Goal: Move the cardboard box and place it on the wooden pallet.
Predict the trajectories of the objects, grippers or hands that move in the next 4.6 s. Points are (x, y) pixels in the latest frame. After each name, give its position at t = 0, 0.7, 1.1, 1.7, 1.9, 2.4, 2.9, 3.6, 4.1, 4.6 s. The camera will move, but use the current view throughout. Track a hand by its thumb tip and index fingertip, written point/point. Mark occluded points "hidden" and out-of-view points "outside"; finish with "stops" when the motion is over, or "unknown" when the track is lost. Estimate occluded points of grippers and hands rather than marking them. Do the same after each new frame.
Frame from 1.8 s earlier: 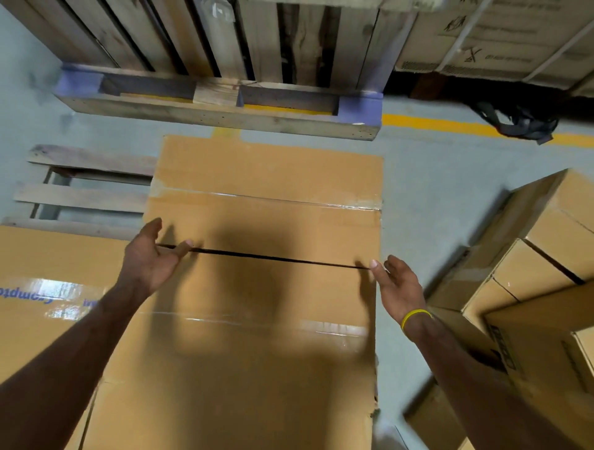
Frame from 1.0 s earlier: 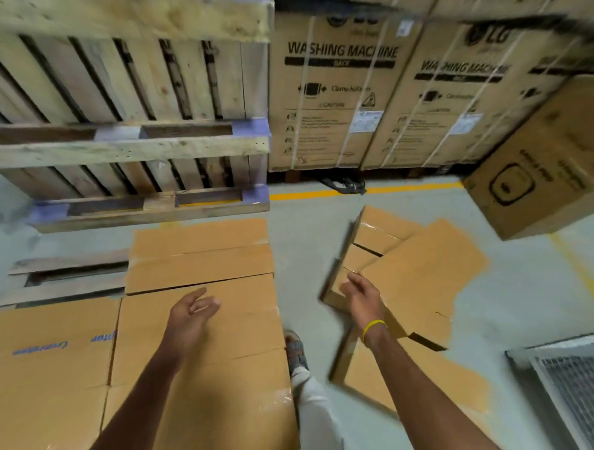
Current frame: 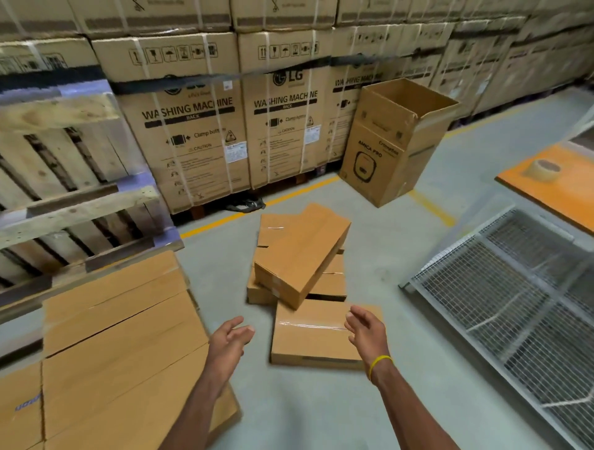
long taped cardboard box: (303, 251) (303, 251) (303, 251) (303, 251) (303, 251) (303, 251) (305, 246) (313, 237) (296, 238) (285, 271)
left hand: (251, 330)/(246, 319) (302, 293)/(291, 289) (289, 242)/(279, 242) (291, 222)/(281, 224) (295, 222)/(286, 225) (300, 232)/(294, 234) (279, 269)/(273, 278) (271, 261)/(273, 260) (224, 266)/(238, 266) (181, 310)/(201, 312)
right hand: (346, 317)/(347, 309) (374, 278)/(374, 272) (347, 223)/(347, 218) (336, 200)/(335, 200) (340, 200)/(338, 200) (346, 193)/(344, 196) (335, 209)/(336, 215) (350, 196)/(349, 199) (354, 194)/(355, 205) (371, 231)/(368, 240)

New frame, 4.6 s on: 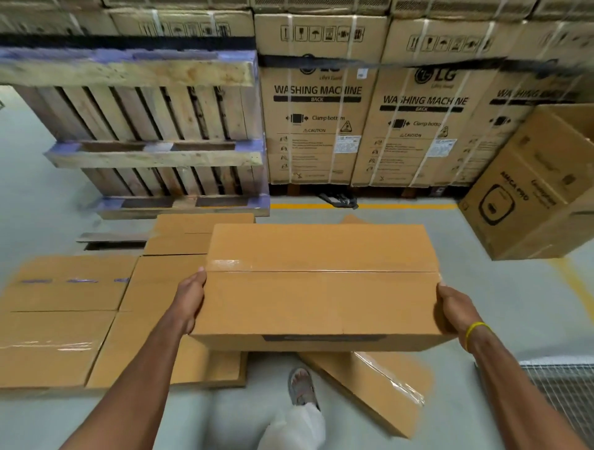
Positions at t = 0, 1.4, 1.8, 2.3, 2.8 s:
long taped cardboard box: (321, 281) (60, 306) (28, 286) outside outside
left hand: (204, 269)/(221, 280) outside outside outside outside
right hand: (441, 285)/(434, 294) (124, 291)/(136, 309) (74, 266)/(94, 280) outside outside

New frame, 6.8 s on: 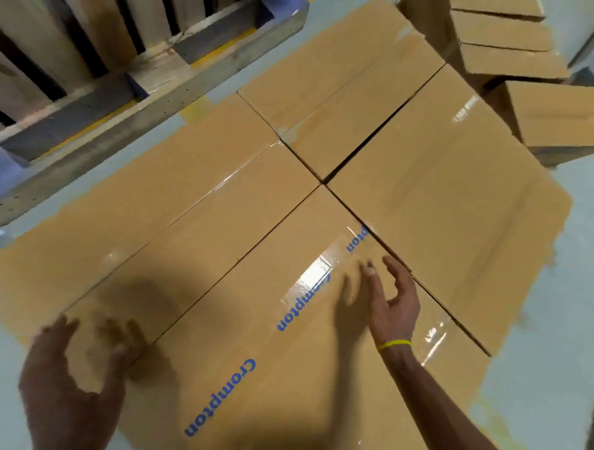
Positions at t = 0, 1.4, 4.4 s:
left hand: (140, 361)/(119, 324) (399, 379)/(388, 328) outside
right hand: (375, 281)/(385, 268) (480, 428)/(448, 398) outside

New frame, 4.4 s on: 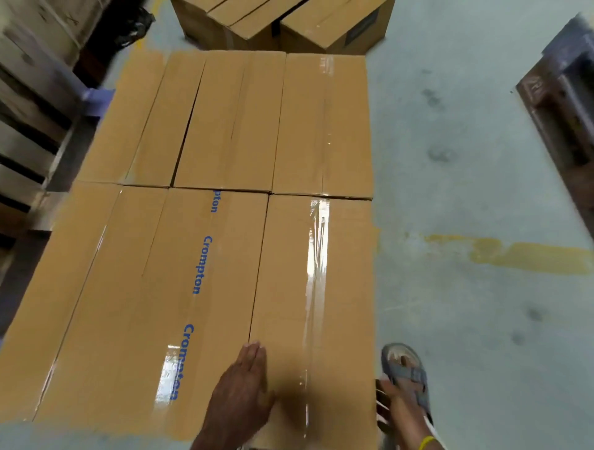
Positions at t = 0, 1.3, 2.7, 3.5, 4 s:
long taped cardboard box: (325, 125) (333, 120) (330, 116) (321, 77) (322, 88)
left hand: (275, 419)/(258, 377) (301, 202)/(272, 167) (307, 190)/(274, 191) (294, 45)/(268, 26) (293, 47)/(274, 46)
right hand: (376, 378)/(366, 386) (362, 189)/(364, 192) (361, 200)/(363, 178) (366, 43)/(374, 44) (344, 41)/(343, 45)

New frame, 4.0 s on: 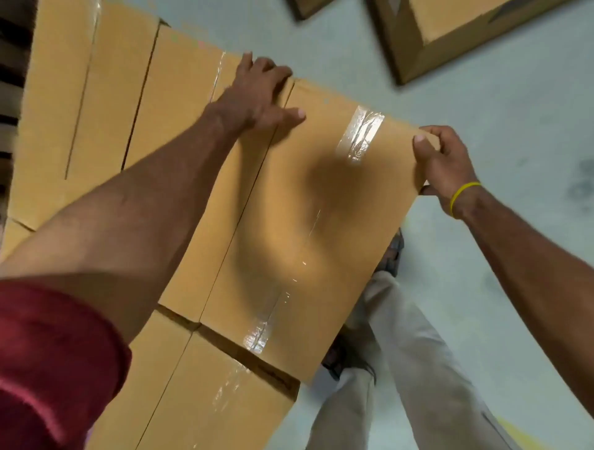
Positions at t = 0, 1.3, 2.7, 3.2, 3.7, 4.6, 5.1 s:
long taped cardboard box: (82, 107) (82, 107) (82, 107) (82, 107) (87, 140) (93, 143) (97, 135)
long taped cardboard box: (195, 176) (197, 175) (188, 196) stops
long taped cardboard box: (311, 232) (307, 252) (314, 243) stops
left hand: (304, 116)/(284, 72) (312, 150)/(304, 98) (265, 314)/(236, 281) (150, 155)/(105, 152) (154, 82)/(116, 77) (151, 88)/(127, 100) (154, 94)/(136, 102)
right hand: (414, 135)/(412, 134) (416, 166)/(415, 164) (303, 155)/(289, 125) (157, 6)/(155, 2) (157, 19)/(155, 36) (169, 46)/(173, 34) (164, 39)/(171, 39)

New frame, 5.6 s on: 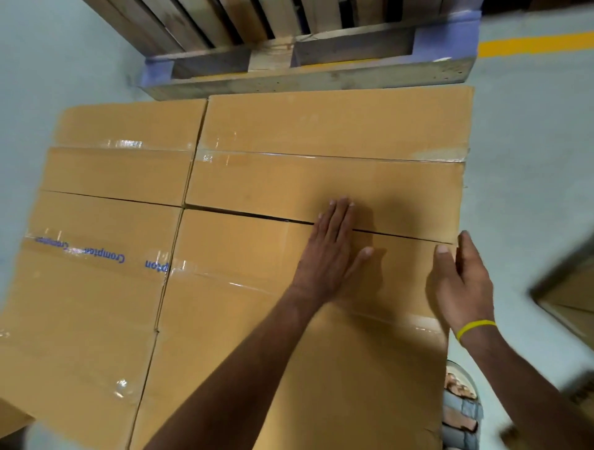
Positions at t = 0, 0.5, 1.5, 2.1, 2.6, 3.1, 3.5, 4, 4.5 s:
long taped cardboard box: (329, 158) (329, 158) (321, 155) (310, 158) (278, 186) stops
left hand: (369, 245)/(348, 206) (215, 252)/(189, 221) (201, 225)/(185, 204) (202, 226)/(187, 203) (204, 343)/(192, 298) outside/(118, 412) outside/(82, 447) unknown
right hand: (442, 244)/(460, 229) (311, 211)/(306, 186) (263, 112)/(282, 99) (271, 133)/(287, 101) (350, 330)/(388, 295) outside outside unknown

